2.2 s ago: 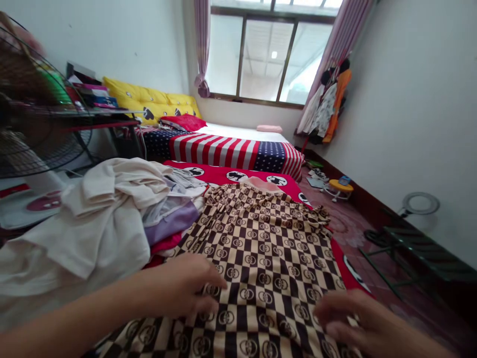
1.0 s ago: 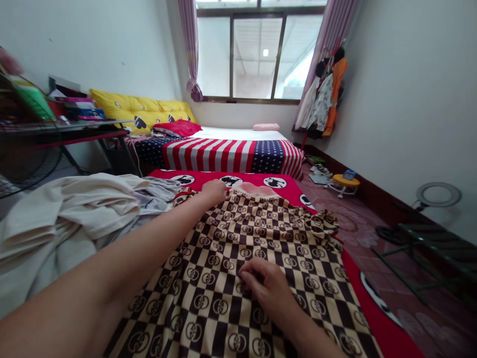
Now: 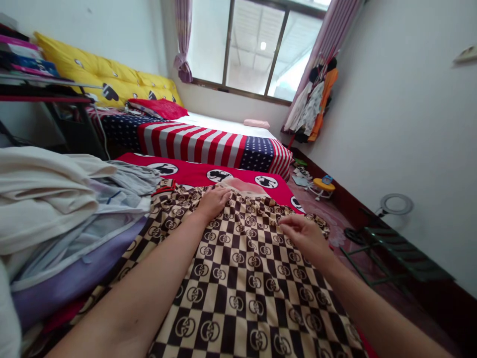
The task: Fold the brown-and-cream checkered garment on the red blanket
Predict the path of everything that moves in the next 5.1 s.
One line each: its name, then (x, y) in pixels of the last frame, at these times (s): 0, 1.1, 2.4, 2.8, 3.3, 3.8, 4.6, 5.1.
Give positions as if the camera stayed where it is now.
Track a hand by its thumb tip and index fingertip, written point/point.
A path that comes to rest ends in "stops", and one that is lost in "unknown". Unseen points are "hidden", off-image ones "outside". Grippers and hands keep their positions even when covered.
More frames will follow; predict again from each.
brown-and-cream checkered shirt: (242, 266) (236, 262) (236, 266) (227, 263) (235, 267) (240, 276) (248, 282) (247, 280)
left hand: (231, 193)/(234, 192) (238, 206)/(238, 197) (234, 203)/(231, 191) (224, 205)/(227, 192) (249, 224)/(245, 208) stops
right hand: (281, 225)/(278, 226) (266, 196)/(273, 191) unknown

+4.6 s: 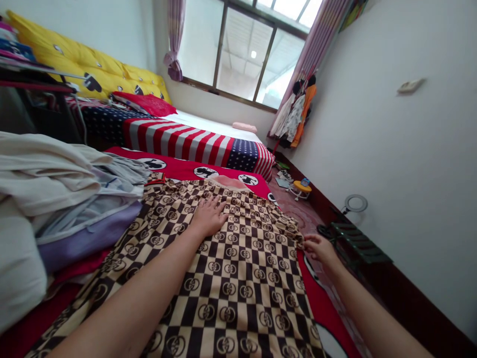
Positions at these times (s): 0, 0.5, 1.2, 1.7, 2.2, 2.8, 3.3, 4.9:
left hand: (228, 213)/(226, 202) (228, 213)/(226, 202) (228, 213)/(225, 202) (229, 213)/(226, 201) (224, 196)/(219, 191) (175, 233)/(179, 230) outside unknown
right hand: (303, 241)/(303, 240) (298, 231)/(299, 229) (303, 235)/(301, 231) (266, 220)/(266, 213) (224, 257)/(230, 233) (234, 249)/(236, 230) (245, 284)/(242, 277) (163, 157)/(165, 157)

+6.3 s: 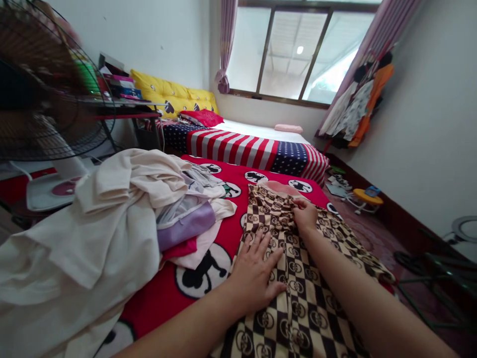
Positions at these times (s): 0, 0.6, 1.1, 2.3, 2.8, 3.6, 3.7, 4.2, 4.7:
brown-and-cream checkered shirt: (302, 268) (298, 249) (302, 245) (305, 288) (310, 306) (310, 306) (310, 306) (305, 295) (309, 298)
left hand: (289, 288)/(285, 249) (293, 290)/(286, 254) (291, 290)/(285, 253) (292, 294)/(289, 257) (273, 244)/(281, 243) (299, 308)/(304, 278) (302, 332)/(308, 291) (302, 336)/(307, 294) (297, 286)/(302, 266)
right hand: (294, 206)/(292, 201) (258, 185)/(260, 186) (263, 187)/(262, 188) (289, 232)/(286, 225) outside outside (362, 332)/(352, 326) (388, 276)/(386, 274) (360, 225)/(355, 223)

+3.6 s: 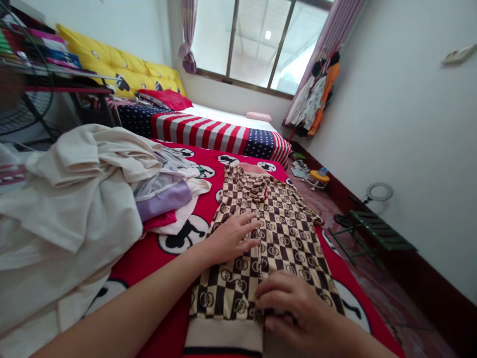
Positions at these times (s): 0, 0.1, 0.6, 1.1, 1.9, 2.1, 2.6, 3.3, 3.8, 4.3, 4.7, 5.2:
brown-and-cream checkered shirt: (270, 244) (270, 244) (269, 247) (270, 244) (257, 255) (258, 255) (251, 251) (242, 245) (249, 229) stops
left hand: (260, 242)/(264, 225) (262, 257)/(267, 234) (263, 260)/(267, 237) (258, 227)/(262, 216) (253, 227)/(256, 216) (254, 228)/(257, 214) (262, 206)/(258, 198) (247, 198)/(246, 187) (243, 201)/(249, 189) stops
right hand: (272, 311)/(263, 307) (297, 247)/(292, 246) (320, 220)/(319, 220) (302, 186)/(301, 186) (318, 334)/(322, 312) (329, 342)/(317, 305) unknown

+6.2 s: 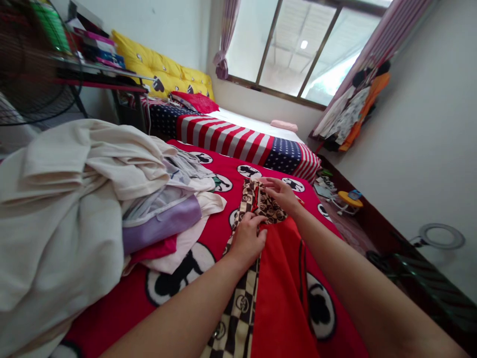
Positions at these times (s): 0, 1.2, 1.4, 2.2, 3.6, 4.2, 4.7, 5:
brown-and-cream checkered shirt: (267, 268) (263, 277) (259, 298) (259, 298) hidden (260, 258) stops
left hand: (264, 229)/(269, 220) (266, 223)/(260, 206) (247, 205)/(248, 199) (228, 301)/(239, 307) unknown
right hand: (264, 188)/(264, 179) (267, 225)/(264, 211) (280, 223)/(276, 212) outside unknown

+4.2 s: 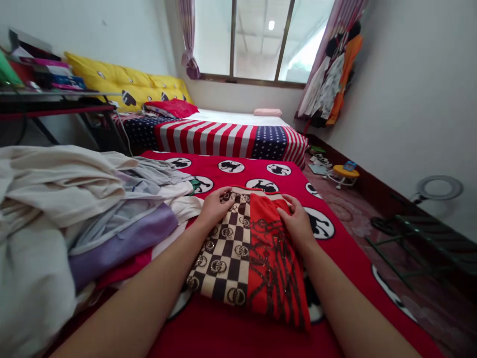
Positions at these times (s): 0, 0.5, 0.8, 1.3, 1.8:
left hand: (234, 203)/(233, 191) (250, 206)/(252, 192) (256, 225)/(251, 203) (251, 226)/(252, 208) (196, 290)/(205, 294)
right hand: (277, 210)/(281, 198) (275, 205)/(273, 193) (263, 217)/(269, 201) (269, 216)/(274, 198) (299, 311)/(299, 316)

